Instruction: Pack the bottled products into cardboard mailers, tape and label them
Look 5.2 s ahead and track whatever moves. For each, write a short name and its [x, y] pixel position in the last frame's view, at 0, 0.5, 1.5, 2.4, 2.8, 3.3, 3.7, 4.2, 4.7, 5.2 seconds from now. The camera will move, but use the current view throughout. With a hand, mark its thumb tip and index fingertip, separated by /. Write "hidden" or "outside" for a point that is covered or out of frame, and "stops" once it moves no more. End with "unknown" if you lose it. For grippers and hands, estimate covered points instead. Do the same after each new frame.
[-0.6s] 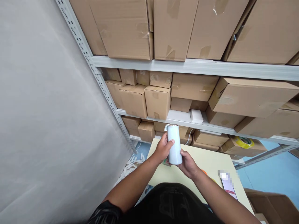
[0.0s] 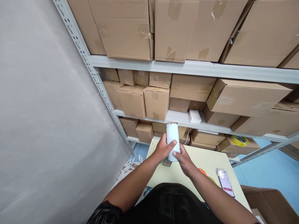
light blue bottle: [173, 142] [174, 140] [173, 145] [177, 143] [171, 150] [170, 153] [169, 154] hidden hidden hidden
small green and white product box: [167, 162] [167, 162] [167, 162] [168, 155] [168, 155] [168, 155] [169, 154] [171, 154] [170, 151] [172, 151]
left hand: [176, 140]/[173, 136] [176, 137]/[173, 134] [178, 146]/[175, 139] [167, 152]/[164, 148] [164, 153]/[163, 155] [166, 153]/[166, 155] [165, 153]/[165, 155] [171, 158]/[171, 151] [168, 146]/[170, 139] [167, 158]/[171, 152]
right hand: [174, 152]/[173, 145] [177, 150]/[175, 145] [182, 144]/[181, 137] [176, 141]/[181, 132] [170, 151]/[171, 141] [168, 156]/[170, 149] [169, 158]/[169, 148] [177, 160]/[175, 152] [174, 156]/[173, 150] [176, 160]/[175, 152]

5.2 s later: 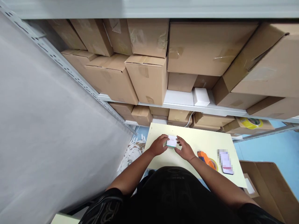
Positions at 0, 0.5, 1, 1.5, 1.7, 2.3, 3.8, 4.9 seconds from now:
small green and white product box: [171, 142] [172, 141] [172, 142] [171, 143] [169, 140] [158, 126] stops
left hand: [166, 147]/[170, 141] [167, 144]/[170, 141] [167, 147]/[171, 143] [168, 151]/[168, 141] [166, 147]/[166, 138] [156, 132]/[156, 125] [180, 145]/[179, 143] [165, 162]/[166, 160]
right hand: [176, 148]/[175, 140] [175, 145]/[174, 139] [175, 143]/[175, 139] [176, 152]/[174, 143] [173, 150]/[171, 140] [159, 135]/[161, 126] [199, 134]/[198, 133] [194, 103]/[205, 99]

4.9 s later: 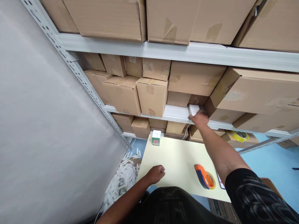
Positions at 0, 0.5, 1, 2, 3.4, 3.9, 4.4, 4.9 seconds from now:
stack of white labels: [194, 110] [194, 111] [194, 111] [200, 108] [200, 114] [202, 116] [207, 114] [207, 114]
left hand: [164, 174]/[165, 172] [166, 178]/[166, 176] [166, 179]/[167, 177] [175, 166]/[175, 165] [203, 117]/[201, 118] [203, 118]/[202, 117] [199, 110]/[199, 109] [199, 106]/[202, 107]
right hand: [190, 116]/[199, 113] [191, 114]/[199, 113] [193, 113]/[199, 113] [203, 111]/[204, 113] [203, 121]/[205, 122] [208, 117]/[207, 118] [208, 111]/[204, 113] [208, 112]/[205, 112]

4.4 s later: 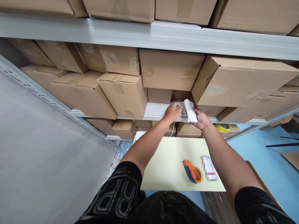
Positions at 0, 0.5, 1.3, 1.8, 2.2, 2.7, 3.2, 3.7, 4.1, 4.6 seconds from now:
stack of white labels: [190, 111] [191, 111] [192, 111] [192, 111] [192, 112] [195, 116] [200, 118] [190, 130] [180, 139] [180, 151]
left hand: [182, 107]/[182, 107] [182, 103]/[185, 103] [184, 104]/[186, 105] [182, 103]/[183, 102] [184, 105]/[187, 103] [184, 103]/[185, 103] [179, 105]/[180, 101] [184, 128]/[184, 127] [177, 139]/[177, 138] [181, 155]/[179, 155]

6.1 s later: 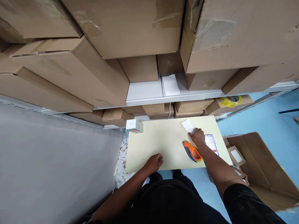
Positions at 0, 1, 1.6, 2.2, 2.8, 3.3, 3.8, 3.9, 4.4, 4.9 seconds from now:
left hand: [163, 160]/[163, 160] [165, 165]/[166, 164] [167, 164]/[167, 163] [168, 164]/[168, 163] [169, 164]/[170, 163] [170, 164]/[170, 163] [184, 138]/[183, 137] [190, 131]/[188, 129] [191, 126]/[191, 128] [172, 132]/[173, 132]
right hand: [189, 132]/[194, 130] [188, 132]/[194, 130] [190, 130]/[195, 128] [194, 130]/[194, 130] [194, 131]/[194, 134] [192, 131]/[196, 135] [189, 133]/[193, 136] [189, 133]/[192, 137] [193, 132]/[196, 130] [193, 136]/[194, 133]

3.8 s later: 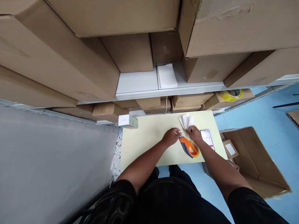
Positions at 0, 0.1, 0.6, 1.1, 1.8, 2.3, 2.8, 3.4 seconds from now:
left hand: [180, 134]/[180, 133] [187, 127]/[185, 125] [188, 121]/[188, 124] [168, 128]/[169, 128] [140, 171]/[141, 168] outside outside outside
right hand: [185, 129]/[190, 132] [186, 129]/[189, 133] [190, 128]/[193, 125] [190, 132]/[191, 129] [169, 140]/[169, 140] [141, 179]/[142, 172] outside outside

